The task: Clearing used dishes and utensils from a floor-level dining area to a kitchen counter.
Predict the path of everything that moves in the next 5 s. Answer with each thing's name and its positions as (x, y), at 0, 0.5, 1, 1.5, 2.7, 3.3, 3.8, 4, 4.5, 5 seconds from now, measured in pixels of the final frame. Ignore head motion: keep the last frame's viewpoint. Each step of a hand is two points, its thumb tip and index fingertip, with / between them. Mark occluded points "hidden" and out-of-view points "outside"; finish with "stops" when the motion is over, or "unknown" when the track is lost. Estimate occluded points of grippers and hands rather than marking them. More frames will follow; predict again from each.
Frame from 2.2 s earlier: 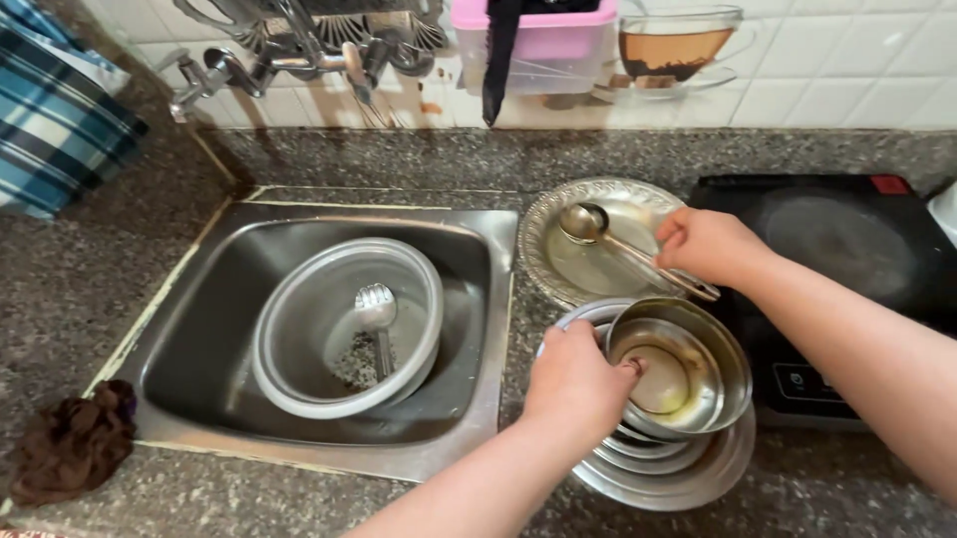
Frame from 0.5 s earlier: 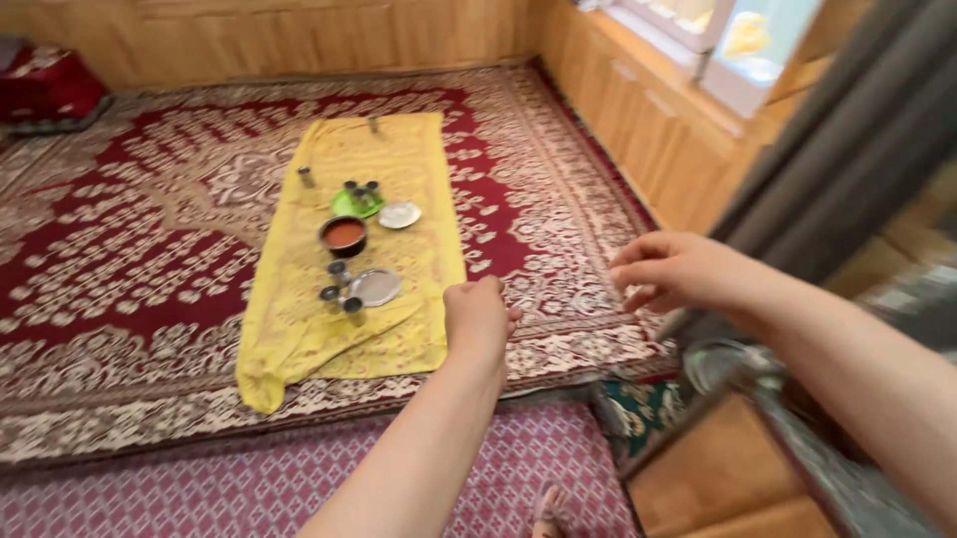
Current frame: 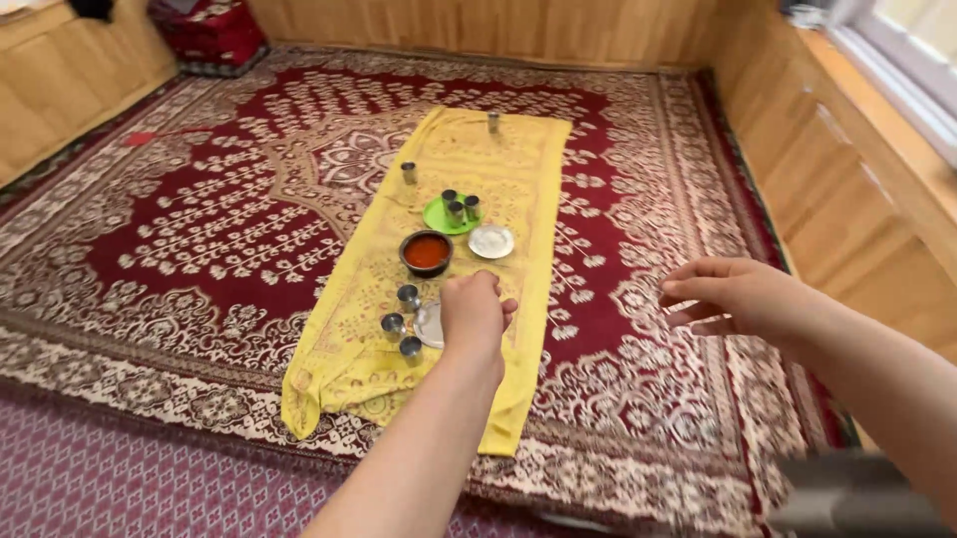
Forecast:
steel tumbler: (493, 123) (493, 123) (493, 123) (493, 123) (493, 123) (493, 123) (493, 125) (486, 124) (467, 164) (452, 198)
steel tumbler: (408, 173) (408, 173) (408, 173) (408, 173) (408, 173) (408, 173) (408, 177) (420, 169) (473, 185) (459, 213)
left hand: (491, 277)/(496, 284) (511, 100)/(516, 105) (571, 10)/(570, 17) outside (451, 86)/(453, 92) (447, 143)/(441, 154) (430, 174)/(420, 180) (441, 167)/(432, 170) (492, 175)/(476, 181) (480, 194)/(466, 206)
right hand: (673, 287)/(663, 292) (639, 76)/(632, 89) outside/(683, 9) outside (472, 57)/(468, 67) (483, 114)/(479, 109) (495, 131)/(491, 119) (490, 130)/(487, 122) (476, 166)/(455, 162) (460, 194)/(441, 195)

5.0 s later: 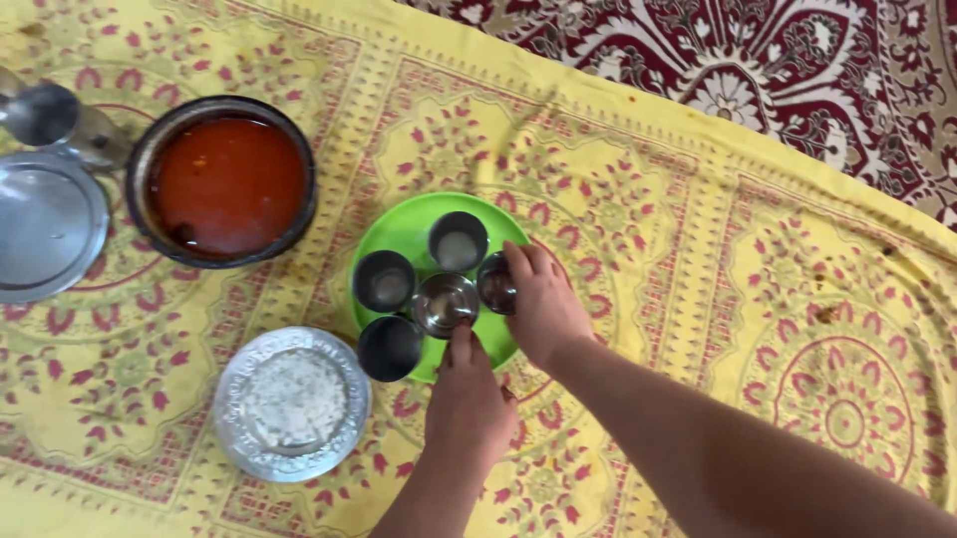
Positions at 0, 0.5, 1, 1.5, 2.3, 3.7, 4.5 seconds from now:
steel tumbler: outside outside outside outside outside (347, 184) (346, 218)
steel tumbler: outside outside outside outside outside (500, 139) (388, 198)
steel tumbler: (47, 120) (47, 120) (47, 120) (47, 120) (0, 129) (570, 205) (535, 248)
left hand: (505, 387)/(465, 331) (345, 367)/(307, 297) outside outside outside (329, 229)/(353, 224) (341, 302)/(315, 262)
right hand: (516, 314)/(507, 244) (413, 282)/(439, 189) (27, 332)/(25, 193) outside (10, 113)/outside (581, 175)/(575, 157) (561, 265)/(579, 252)

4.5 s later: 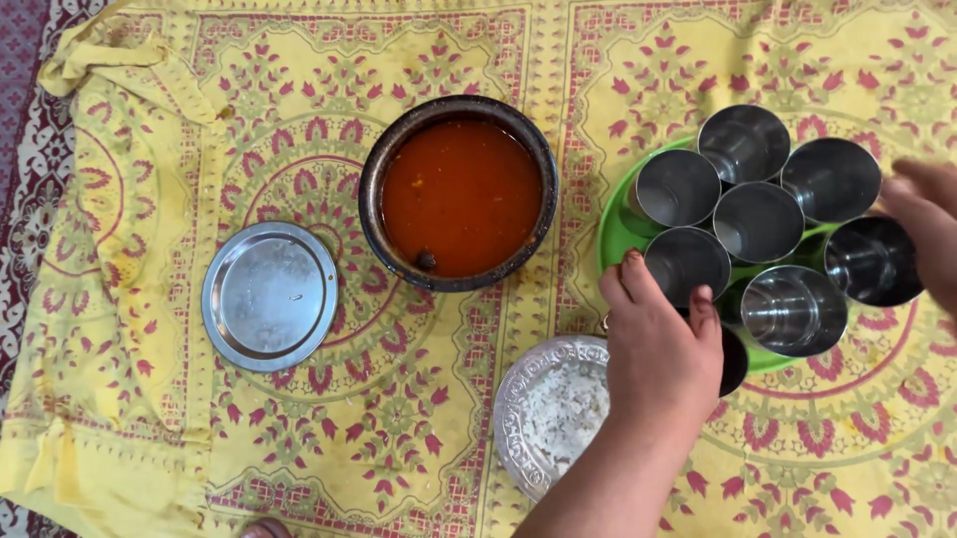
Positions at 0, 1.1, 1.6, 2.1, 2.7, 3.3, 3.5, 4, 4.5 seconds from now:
green plastic plate: (725, 251) (776, 248) outside hidden hidden hidden hidden hidden hidden
steel tumbler: (872, 260) (937, 246) outside hidden hidden hidden hidden hidden hidden
steel tumbler: (792, 311) (854, 319) outside hidden hidden hidden hidden hidden hidden
steel tumbler: (758, 223) (809, 221) outside hidden hidden hidden hidden hidden hidden
steel tumbler: (686, 266) (734, 276) (903, 220) hidden hidden hidden hidden hidden hidden
steel tumbler: (728, 360) (728, 375) (874, 473) hidden hidden hidden hidden hidden hidden
steel tumbler: (676, 188) (722, 186) outside hidden hidden hidden hidden hidden hidden
steel tumbler: (743, 145) (790, 127) outside hidden hidden hidden hidden hidden hidden
steel tumbler: (830, 181) (885, 157) outside hidden hidden hidden hidden hidden hidden
left hand: (705, 288)/(632, 253) (637, 229)/(639, 216) (647, 158)/(635, 91) unknown
right hand: (898, 188)/(905, 166) (895, 321)/(891, 304) outside unknown

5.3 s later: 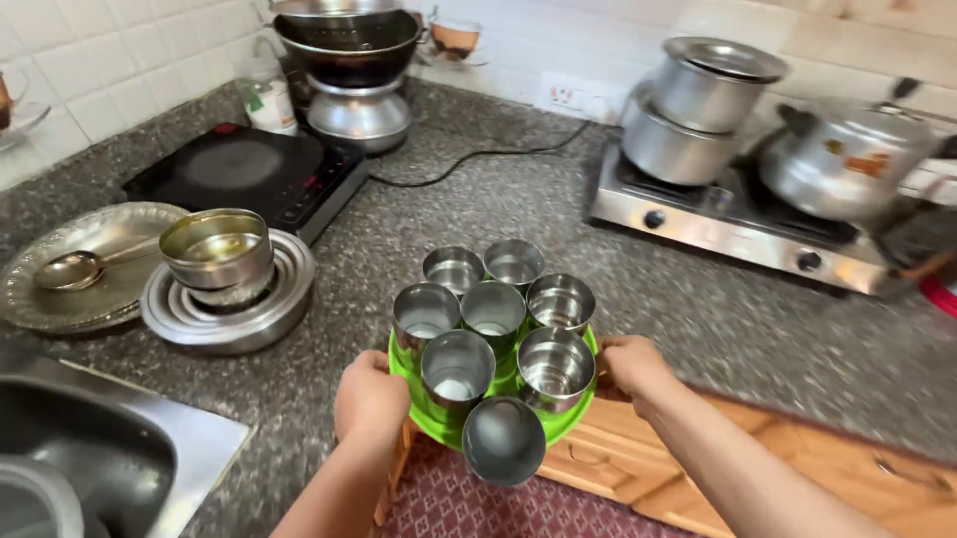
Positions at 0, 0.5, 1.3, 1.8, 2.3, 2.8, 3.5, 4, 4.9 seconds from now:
green plastic plate: (492, 366) (449, 293) (407, 282) (403, 276) (408, 260) (416, 257) (408, 243) (397, 252) (397, 252)
steel tumbler: (559, 305) (491, 226) (442, 218) (425, 206) (425, 206) (425, 206) (425, 206) (425, 206) hidden
steel tumbler: (555, 368) (485, 260) (434, 240) (418, 217) (418, 217) (418, 217) (418, 217) (418, 217) hidden
steel tumbler: (492, 311) (442, 233) (397, 224) (390, 209) (390, 209) hidden hidden hidden hidden
steel tumbler: (458, 368) (416, 259) (373, 236) (374, 217) (374, 217) (374, 217) (374, 217) (374, 217) hidden
steel tumbler: (504, 439) (450, 303) (399, 276) (390, 215) (396, 204) (400, 197) (381, 190) (381, 190) hidden
steel tumbler: (426, 314) (391, 228) (352, 213) (345, 206) (345, 206) (345, 206) (345, 206) (345, 206) hidden
steel tumbler: (453, 271) (411, 200) (372, 197) (352, 188) (352, 188) (352, 188) (352, 188) (352, 188) hidden
steel tumbler: (513, 263) (456, 198) (412, 194) (392, 184) (392, 184) (392, 184) (392, 184) (392, 184) hidden
left hand: (389, 380)/(388, 366) (372, 271)/(368, 267) (339, 261)/(331, 254) (335, 262)/(326, 257) (329, 249)/(327, 263) (339, 220)/(327, 227) (328, 212)/(331, 217) (306, 256)/(312, 276) (309, 358)/(319, 373)
right hand: (595, 367)/(579, 355) (514, 272)/(508, 264) (465, 252)/(463, 249) (428, 259)/(405, 241) unknown

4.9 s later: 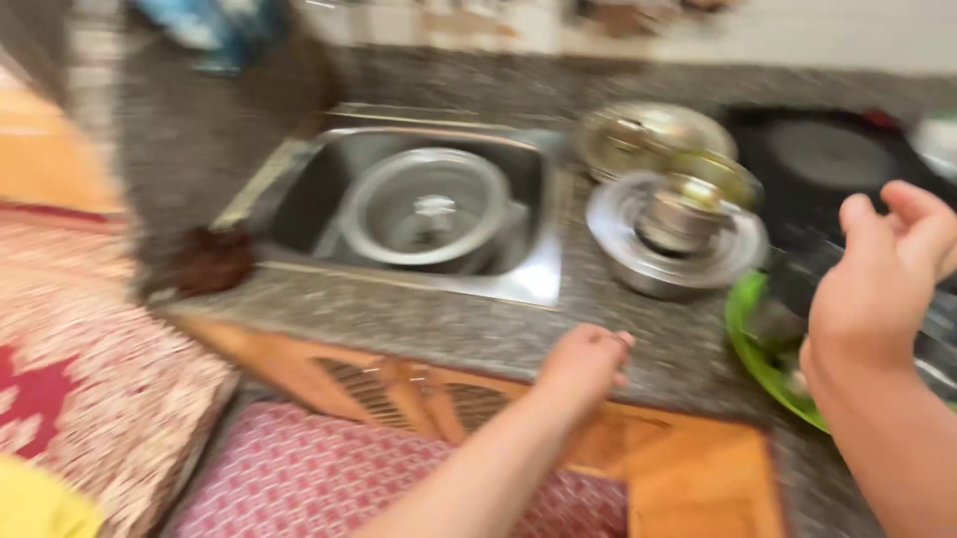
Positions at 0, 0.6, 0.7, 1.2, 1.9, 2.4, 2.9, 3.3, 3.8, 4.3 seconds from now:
left hand: (628, 334)/(620, 351) outside outside outside outside outside outside outside outside outside
right hand: (860, 206)/(891, 193) (20, 389)/(37, 374) outside outside outside outside outside outside unknown

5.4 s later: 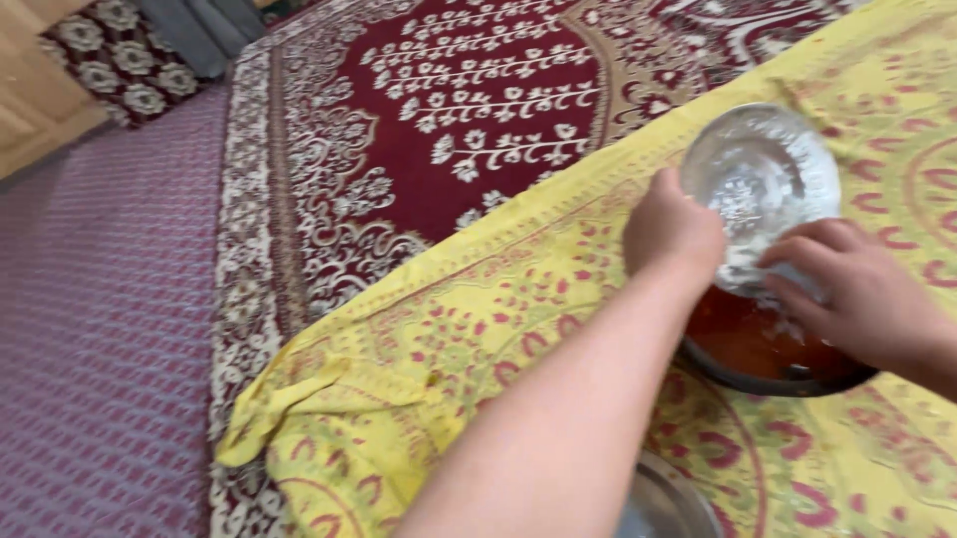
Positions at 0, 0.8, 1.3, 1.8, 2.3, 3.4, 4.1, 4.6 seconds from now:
small embossed silver plate: (760, 194) (771, 177) (773, 155) (774, 163) (759, 182) (627, 482) (564, 421) (472, 292)
plain flat steel plate: (665, 505) (665, 505) (665, 505) (665, 505) (665, 505) (665, 505) (582, 515) (463, 375)
black pot of red curry: (778, 329) (778, 329) (778, 329) (778, 329) (778, 329) (778, 329) (778, 329) (758, 301)
left hand: (694, 206)/(681, 184) (684, 190)/(682, 155) (685, 187)/(684, 144) (684, 189)/(681, 155) (660, 200)/(658, 179) (573, 470)/(560, 440) (529, 392)/(535, 369) (424, 286)/(428, 277)
right hand: (768, 284)/(767, 263) (766, 167)/(769, 127) (798, 204)/(787, 186) (745, 203)/(743, 171) (776, 225)/(774, 143) (692, 467)/(685, 463) (861, 434)/(810, 455) (857, 340)/(844, 351)

